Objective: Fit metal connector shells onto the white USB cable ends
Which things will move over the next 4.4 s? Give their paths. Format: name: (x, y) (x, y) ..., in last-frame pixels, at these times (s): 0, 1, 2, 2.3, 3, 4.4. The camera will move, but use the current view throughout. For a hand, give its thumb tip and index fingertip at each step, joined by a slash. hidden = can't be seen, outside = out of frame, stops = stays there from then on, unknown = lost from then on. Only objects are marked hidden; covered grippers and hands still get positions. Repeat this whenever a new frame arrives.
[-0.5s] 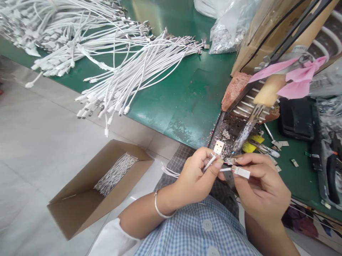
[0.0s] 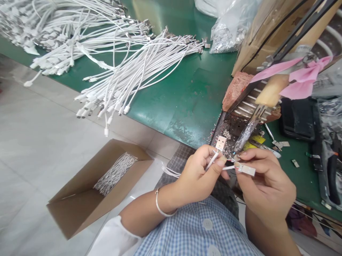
left hand: (229, 159)/(221, 164) (228, 161)/(222, 165) (225, 161)/(219, 166) (224, 160)/(219, 166) (225, 160)/(222, 163) (221, 159)/(218, 164)

